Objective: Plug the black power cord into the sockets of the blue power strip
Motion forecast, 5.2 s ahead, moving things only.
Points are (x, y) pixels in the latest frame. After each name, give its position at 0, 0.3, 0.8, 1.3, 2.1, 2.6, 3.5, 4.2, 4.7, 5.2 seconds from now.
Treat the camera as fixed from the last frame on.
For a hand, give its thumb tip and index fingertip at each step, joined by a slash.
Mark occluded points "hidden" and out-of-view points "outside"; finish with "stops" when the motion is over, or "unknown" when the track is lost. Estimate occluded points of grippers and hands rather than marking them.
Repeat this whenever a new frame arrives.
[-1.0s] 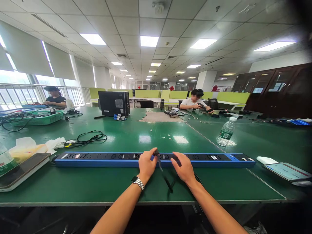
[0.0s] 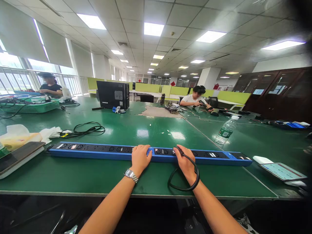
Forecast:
black power cord: (197, 175) (194, 175) (191, 174) (190, 174) (134, 169) (133, 168) (123, 178) (171, 167) (169, 173) (169, 172)
left hand: (151, 150)/(151, 147) (150, 151)/(150, 149) (131, 145)/(130, 143) (127, 146)/(127, 146) (118, 144)/(121, 141) (118, 144)/(122, 141) (118, 144)/(122, 141) stops
right hand: (175, 149)/(176, 146) (173, 148)/(174, 146) (171, 150)/(173, 148) (166, 140)/(167, 140) (125, 146)/(128, 146) (125, 146)/(127, 144) (125, 148)/(126, 146) (147, 136)/(148, 134) (149, 148)/(150, 144) (153, 144)/(154, 141)

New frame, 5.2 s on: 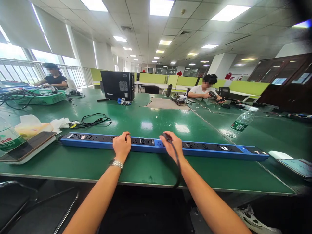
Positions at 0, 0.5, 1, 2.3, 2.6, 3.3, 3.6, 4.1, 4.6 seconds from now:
black power cord: (178, 164) (218, 170) (212, 175) (203, 178) (206, 177) (146, 162) (148, 161) (140, 164) (141, 166)
right hand: (161, 136)/(162, 133) (184, 141)/(184, 138) (183, 142)/(182, 139) (180, 142)/(180, 140) (179, 140)/(180, 137) (134, 136)/(137, 136) (136, 136)/(139, 137) (133, 138)/(136, 137) (133, 137)/(137, 138)

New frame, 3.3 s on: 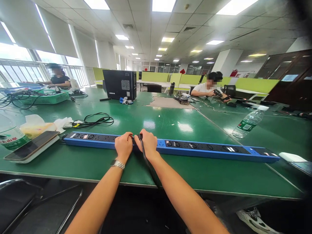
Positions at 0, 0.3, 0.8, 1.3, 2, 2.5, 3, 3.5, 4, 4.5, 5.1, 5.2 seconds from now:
black power cord: (148, 163) (150, 162) (141, 165) (142, 167) (141, 166) (156, 161) (169, 167) (207, 168) (213, 171) (206, 168) (213, 168) (208, 167)
left hand: (128, 136)/(132, 135) (129, 136)/(132, 134) (128, 136)/(132, 134) (129, 135)/(132, 133) (130, 135)/(133, 134) (130, 135)/(133, 134) (132, 136)/(134, 135) (137, 136)/(136, 139) (137, 137)/(137, 138) (130, 136)/(130, 137) stops
right hand: (136, 136)/(139, 136) (137, 136)/(140, 137) (135, 138)/(138, 137) (135, 137)/(138, 138) (134, 137)/(139, 137) (148, 129)/(150, 128) (158, 140)/(160, 140) (185, 135)/(184, 136) (185, 141)/(184, 139) (183, 142)/(183, 140) (191, 135)/(191, 133) (182, 132)/(183, 130)

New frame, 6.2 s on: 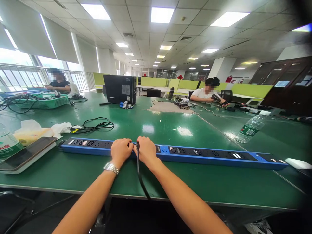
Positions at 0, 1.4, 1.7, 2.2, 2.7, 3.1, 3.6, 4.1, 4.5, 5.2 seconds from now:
black power cord: (139, 173) (173, 173) (171, 174) (220, 179) (212, 179) (203, 177) (160, 169) (154, 158) (147, 178) (152, 190)
left hand: (130, 143)/(131, 143) (130, 142)/(132, 144) (131, 142)/(132, 144) (130, 142)/(132, 143) (130, 142)/(132, 143) (149, 149)/(147, 139) (138, 143)/(135, 141) (129, 135)/(127, 132) (139, 146)/(140, 139) (142, 148)/(144, 143)
right hand: (136, 145)/(138, 143) (162, 148)/(163, 146) (162, 148)/(163, 145) (193, 148)/(191, 146) (188, 149)/(187, 146) (177, 143)/(180, 136) (142, 161)/(145, 144) (176, 151)/(181, 164) (166, 164)/(169, 169) (184, 145)/(185, 144)

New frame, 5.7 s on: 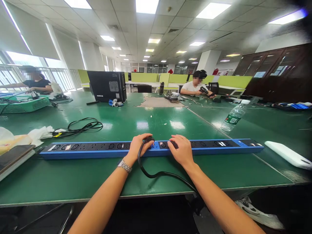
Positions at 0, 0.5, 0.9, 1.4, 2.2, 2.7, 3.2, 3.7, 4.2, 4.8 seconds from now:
black power cord: (151, 176) (150, 181) (150, 182) (152, 184) (153, 184) (151, 179) (152, 177) (155, 174) (155, 172) (147, 181)
long blue power strip: (156, 148) (156, 148) (156, 148) (156, 148) (153, 148) (149, 145) (149, 144) (146, 143) stops
left hand: (153, 142)/(153, 136) (156, 145)/(156, 138) (152, 145)/(154, 136) (139, 153)/(134, 136) (138, 154)/(129, 144) (135, 149)/(126, 141) (135, 148)/(127, 139) (132, 148)/(124, 138) stops
right hand: (169, 142)/(169, 141) (160, 140)/(158, 140) (153, 147)/(152, 142) (155, 146)/(152, 140) (155, 146)/(153, 140) (150, 141)/(149, 136) (149, 140)/(150, 136) (148, 138)/(148, 134) (147, 137)/(148, 134) (146, 141)/(148, 137)

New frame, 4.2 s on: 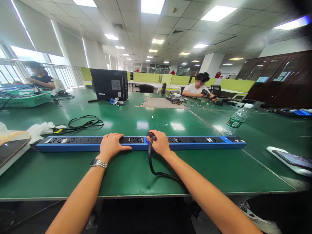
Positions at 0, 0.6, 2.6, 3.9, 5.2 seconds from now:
black power cord: (155, 173) (146, 181) (147, 178) (190, 167) (198, 168)
left hand: (131, 147)/(124, 137) (131, 147)/(124, 137) (75, 145)/(74, 137) (135, 139)/(134, 137) (135, 139)/(134, 137)
right hand: (147, 137)/(148, 134) (146, 141)/(148, 137) (146, 139)/(149, 138) (170, 136)/(171, 133) (174, 132)/(176, 129)

